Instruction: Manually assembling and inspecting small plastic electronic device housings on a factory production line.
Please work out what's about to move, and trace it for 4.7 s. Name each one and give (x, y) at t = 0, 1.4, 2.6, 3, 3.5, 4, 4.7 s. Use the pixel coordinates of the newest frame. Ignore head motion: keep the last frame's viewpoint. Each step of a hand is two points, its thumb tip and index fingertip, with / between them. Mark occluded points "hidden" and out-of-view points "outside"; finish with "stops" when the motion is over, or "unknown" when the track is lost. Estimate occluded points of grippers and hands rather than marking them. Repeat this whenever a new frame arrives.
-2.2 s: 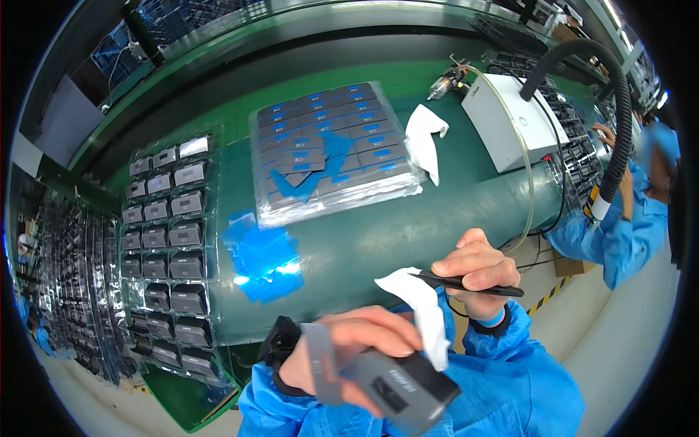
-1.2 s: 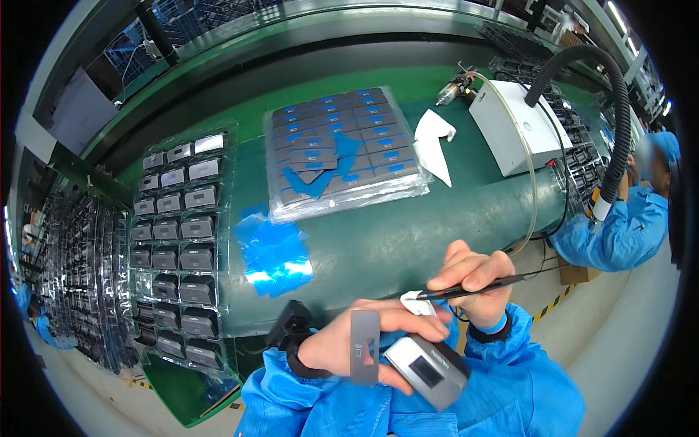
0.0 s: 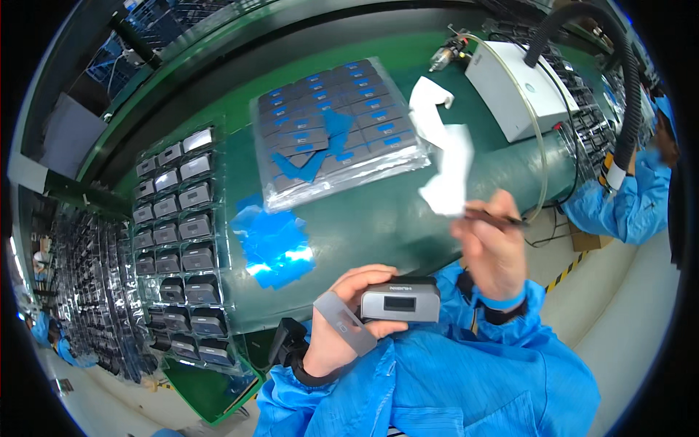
dark gray plastic device housing: (400, 300) (381, 274) (379, 273) (380, 272) (368, 268) (363, 267) (353, 250)
gray faceplate with window: (345, 322) (346, 319) (345, 316) (349, 313) (333, 308) (326, 304) (333, 297)
black tweezers: (494, 219) (448, 303) (429, 308) (430, 306) (491, 267) (504, 218) (451, 212)
small white wiping cloth: (449, 175) (389, 292) (383, 288) (385, 286) (421, 260) (460, 203) (450, 200)
left hand: (406, 329)/(392, 275) (381, 301)/(360, 259) (383, 297)/(357, 259) (381, 294)/(356, 257) (381, 291)/(348, 253) (380, 292)/(344, 250) (364, 272)/(327, 244)
right hand: (475, 231)/(485, 208) (424, 298)/(419, 298) (417, 300)/(406, 298) (411, 298)/(408, 297) (456, 259)/(468, 260) (489, 211)/(494, 205) (365, 324)/(361, 285)

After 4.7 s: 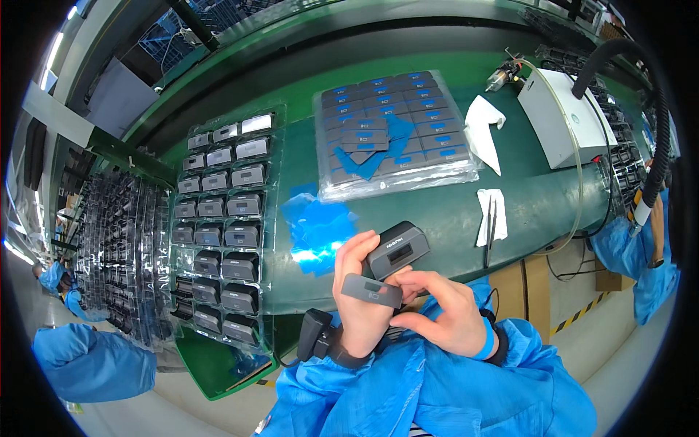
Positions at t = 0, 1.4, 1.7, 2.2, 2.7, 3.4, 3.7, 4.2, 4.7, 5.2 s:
dark gray plastic device housing: (398, 249) (415, 280) (412, 279) (416, 279) (408, 279) stops
gray faceplate with window: (371, 291) (415, 284) (412, 283) (416, 284) (408, 283) stops
left hand: (404, 271)/(375, 239) (415, 298)/(403, 260) (414, 300)/(401, 261) (416, 297)/(402, 263) stops
right hand: (397, 320)/(401, 282) (439, 297)/(435, 273) (436, 296)/(433, 274) (440, 297)/(438, 274) (434, 296)/(430, 274) (426, 299)/(423, 274) (425, 298)/(422, 271) (424, 299)/(422, 271) (427, 297)/(422, 274) (428, 299)/(425, 276)

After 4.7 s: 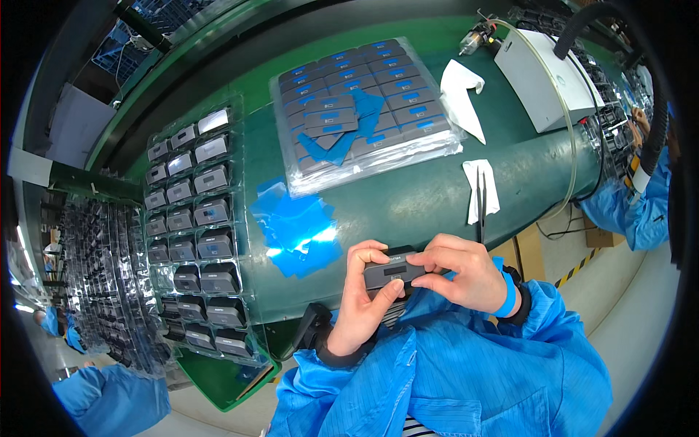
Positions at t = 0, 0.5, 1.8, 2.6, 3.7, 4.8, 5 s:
dark gray plastic device housing: (393, 269) (395, 268) (395, 267) (390, 263) (408, 238) stops
gray faceplate with window: (393, 272) (395, 271) (395, 270) (391, 267) (409, 241) stops
left hand: (403, 283)/(386, 259) (404, 285)/(386, 256) (405, 282)/(385, 250) (401, 276)/(376, 250) (417, 250)/(392, 216) (418, 253)/(394, 217) (421, 255)/(397, 217)
right hand: (420, 285)/(412, 261) (422, 287)/(416, 263) (421, 286)/(414, 260) (417, 278)/(413, 253) (434, 241)/(424, 217) (434, 230)/(424, 211) (437, 225)/(426, 208)

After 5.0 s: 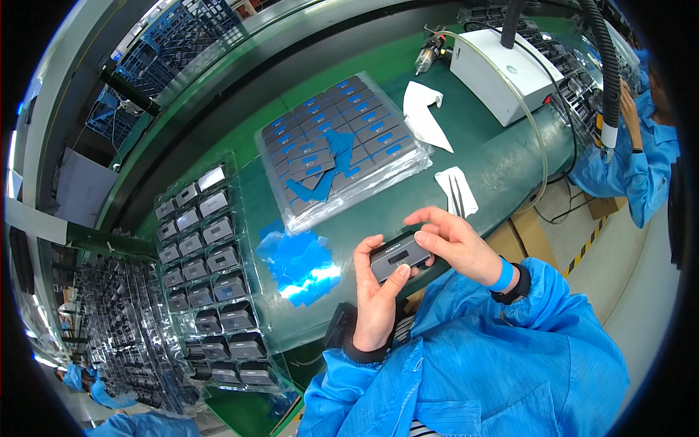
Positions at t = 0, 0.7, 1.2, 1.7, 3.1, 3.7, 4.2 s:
dark gray plastic device housing: (399, 255) (401, 263) (399, 262) (389, 277) (347, 322) (268, 378) (245, 359)
gray faceplate with window: (400, 258) (401, 267) (399, 264) (389, 282) (349, 327) (286, 350) (246, 362)
left hand: (408, 266)/(383, 237) (412, 271)/(388, 240) (407, 270)/(387, 241) (399, 270)/(377, 249) (336, 323)/(331, 299) (274, 380)/(259, 363) (252, 364)/(235, 344)
right hand: (418, 236)/(407, 224) (409, 253)/(405, 244) (422, 266)/(411, 243) (411, 288)/(403, 255) (374, 316)/(354, 294) (285, 361)/(286, 347) (265, 352)/(256, 339)

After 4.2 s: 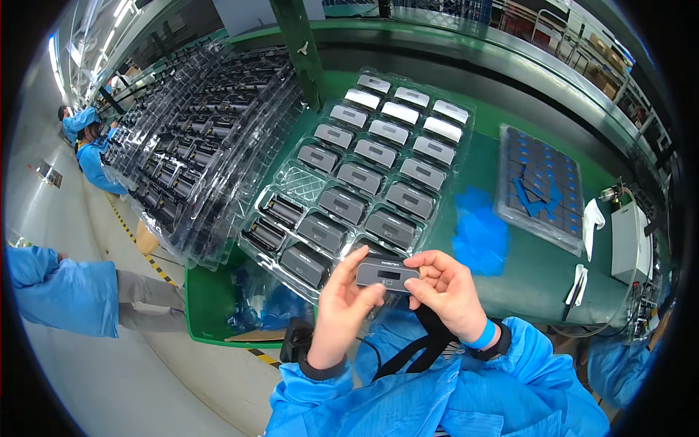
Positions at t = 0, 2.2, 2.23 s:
dark gray plastic device housing: (388, 273) (311, 176) (311, 176)
gray faceplate with window: (388, 276) (306, 180) (306, 180)
left hand: (377, 282)/(366, 248) (271, 216)/(253, 191) (269, 226)/(251, 200)
right hand: (409, 282)/(404, 263) (545, 214)/(546, 203) (548, 217)/(548, 207)

